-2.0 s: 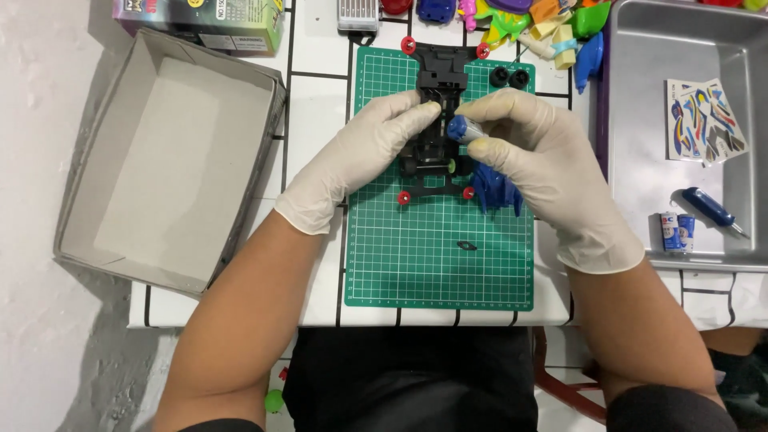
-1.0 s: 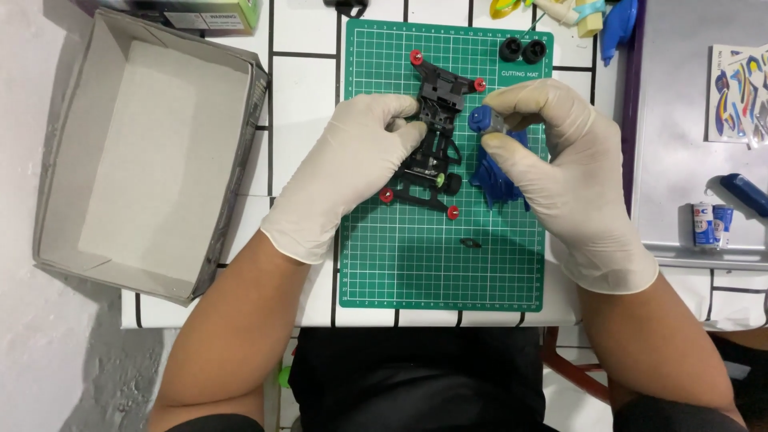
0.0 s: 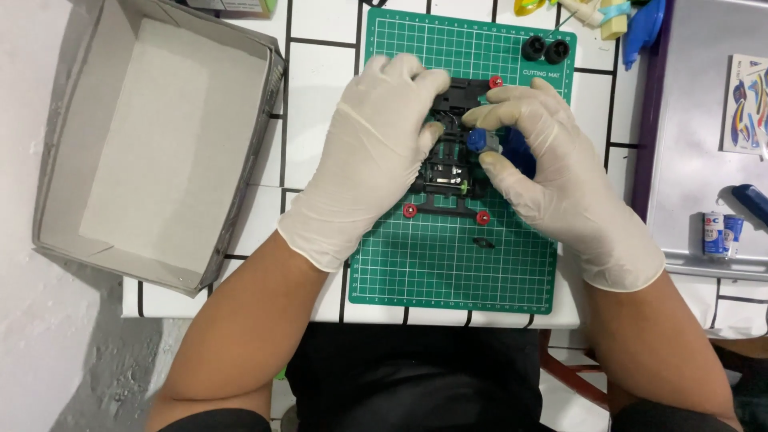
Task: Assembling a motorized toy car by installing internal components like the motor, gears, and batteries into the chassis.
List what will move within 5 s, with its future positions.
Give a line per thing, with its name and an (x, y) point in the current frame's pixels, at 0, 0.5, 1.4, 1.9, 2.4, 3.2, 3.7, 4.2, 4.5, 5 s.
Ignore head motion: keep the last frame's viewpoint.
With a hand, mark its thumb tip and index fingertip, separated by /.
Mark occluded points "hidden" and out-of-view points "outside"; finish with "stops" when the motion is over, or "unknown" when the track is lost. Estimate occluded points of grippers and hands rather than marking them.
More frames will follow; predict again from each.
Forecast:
small silver motor with blue cap: (484, 142) (466, 150) (466, 155) (462, 164) (451, 173) (452, 172) (448, 175) stops
left hand: (434, 125)/(444, 87) (437, 131)/(454, 97) (439, 132)/(449, 106) (437, 151)/(460, 98) (434, 156)/(460, 98) (432, 156)/(459, 95) (433, 155)/(455, 98) (425, 153)/(450, 103) (429, 158)/(451, 102) (431, 163)/(453, 102)
right hand: (483, 156)/(479, 133) (468, 165)/(465, 140) (469, 168)/(469, 143) (458, 170)/(460, 151) (452, 177)/(448, 160) (453, 172)/(450, 166) (447, 180)/(449, 169) (449, 184)/(448, 170) (448, 183)/(441, 169) (464, 181)/(452, 158)

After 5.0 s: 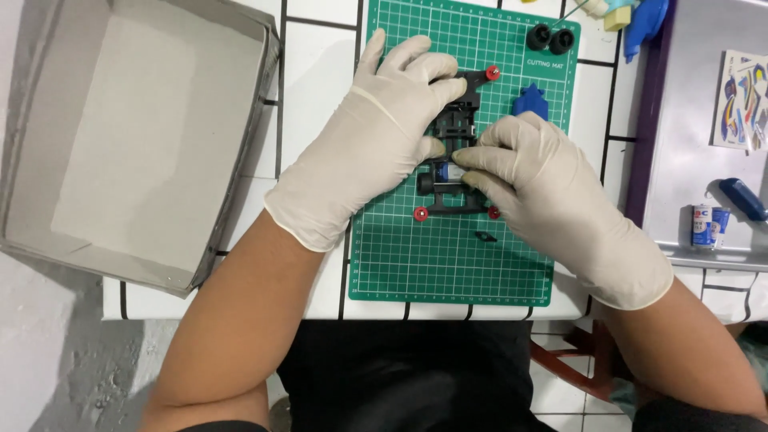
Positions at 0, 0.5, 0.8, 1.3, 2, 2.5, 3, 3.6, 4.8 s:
black battery retaining clip: hidden (457, 132) (457, 132) (457, 132) (454, 137) (450, 140) (448, 136) (443, 136) (494, 103)
left hand: (435, 154)/(460, 91) (437, 150)/(464, 85) (449, 109)/(475, 66) (456, 72)/(465, 48) (454, 95)/(463, 63) (446, 110)/(461, 66) (443, 101)/(465, 69) (438, 103)/(463, 72) (467, 101)/(475, 55)
right hand: (470, 173)/(458, 149) (494, 153)/(487, 149) (585, 99)/(582, 88) (590, 93)/(627, 36) (464, 131)/(460, 113) (464, 124)/(460, 125) (458, 131)/(451, 115) (452, 133)/(452, 118) (552, 107)/(558, 96)

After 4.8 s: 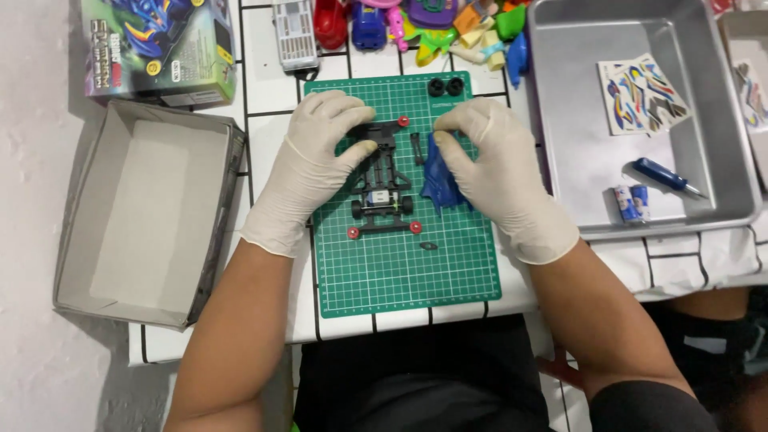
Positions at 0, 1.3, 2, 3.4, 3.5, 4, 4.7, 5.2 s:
blue and white AA battery: (625, 204) (610, 204) (396, 137) (371, 167) stops
left hand: (380, 145)/(375, 113) (378, 141)/(374, 116) (358, 144)/(370, 128) (354, 136)/(365, 126) stops
right hand: (435, 136)/(433, 127) (610, 197)/(605, 188) (395, 138)/(388, 125) (378, 184)/(366, 175) (378, 183)/(364, 174) (374, 178)/(364, 169) stops

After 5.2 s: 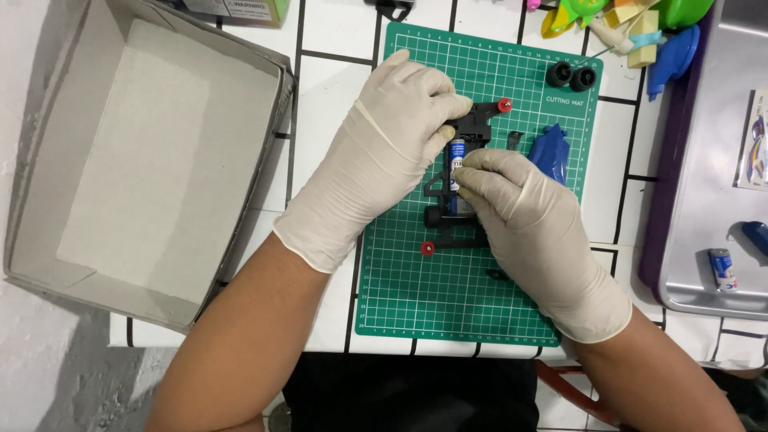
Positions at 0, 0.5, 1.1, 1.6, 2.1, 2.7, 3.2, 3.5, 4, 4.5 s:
black toy car chassis with red rollers: (463, 176) (464, 177) (467, 181) (476, 186) (469, 182) (464, 181) (468, 180) (467, 175) (480, 173) (482, 175)
blue and white AA battery: (722, 269) (722, 269) (722, 269) (722, 269) (744, 245) (549, 160) (544, 150) (536, 150) (516, 161) (498, 165)
left hand: (447, 125)/(466, 117) (451, 124)/(467, 115) (455, 129)/(473, 114) (474, 169)/(499, 111) (472, 167)/(460, 74) (468, 180)/(451, 103) (476, 175)/(472, 70) (470, 178)/(446, 102) (480, 181)/(474, 92) (486, 181)/(478, 97)
right hand: (463, 189)/(457, 171) (471, 188)/(456, 173) (478, 211)/(459, 174) (743, 269)/(734, 247) (741, 268)/(739, 250) (563, 160)/(551, 131) (540, 160)/(545, 135) (532, 163)/(556, 128) (513, 169)/(533, 144) (495, 171)/(511, 153)

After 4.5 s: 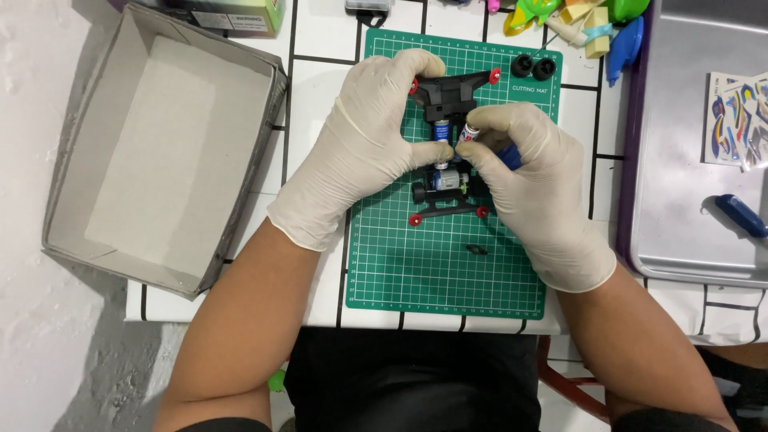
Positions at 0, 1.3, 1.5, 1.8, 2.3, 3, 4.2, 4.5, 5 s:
black toy car chassis with red rollers: (450, 148) (452, 147) (454, 148) (452, 148) (447, 151) (447, 158) (451, 165) (448, 167) (442, 170)
blue and white AA battery: (440, 144) (440, 144) (440, 144) (440, 144) (440, 144) (443, 148) (665, 226) (662, 232) (662, 232)
blue and white AA battery: (466, 140) (460, 145) (461, 145) (458, 144) hidden hidden hidden (662, 253) (662, 253)
left hand: (455, 154)/(439, 77) (461, 159)/(447, 82) (464, 160)/(446, 84) (463, 159)/(441, 82) (425, 115)/(444, 68) (426, 118)/(439, 77) (463, 131)/(477, 107) (450, 115)/(466, 84) (370, 65)/(395, 54)
right hand: (462, 143)/(471, 124) (462, 145)/(465, 125) (462, 147)/(468, 132) (457, 155)/(463, 128) (449, 154)/(452, 158) (443, 166)/(450, 185) (670, 231)/(659, 221) (677, 205)/(695, 178) (457, 149)/(414, 100)

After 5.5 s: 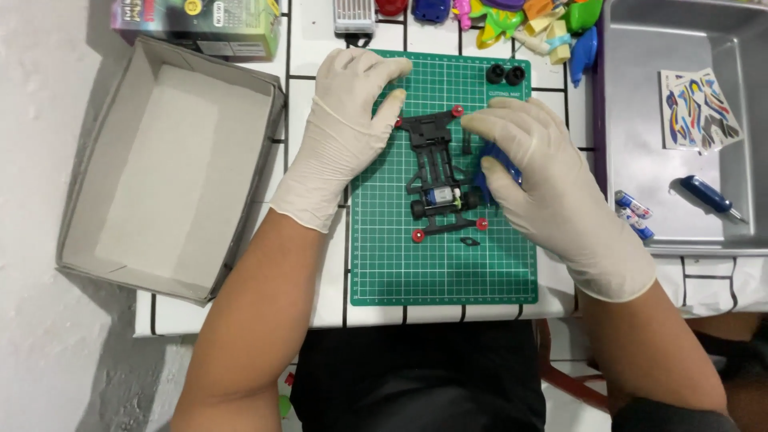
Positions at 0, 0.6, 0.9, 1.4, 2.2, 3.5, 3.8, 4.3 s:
black toy car chassis with red rollers: (437, 174) (441, 172) (439, 168) (438, 167) (441, 174) (447, 187) stops
left hand: (400, 89)/(408, 70) (441, 173)/(447, 93) (443, 168)/(451, 91) (444, 167)/(455, 93) (440, 161)/(465, 72) outside/(569, 213) (606, 382)/(579, 286) (620, 361)/(608, 335)
right hand: (490, 158)/(466, 125) (517, 245)/(506, 214) (479, 263)/(450, 225) (475, 251)/(458, 230) (513, 213)/(556, 153) (504, 348)/(506, 331) (760, 334)/(670, 197) outside/(680, 183)

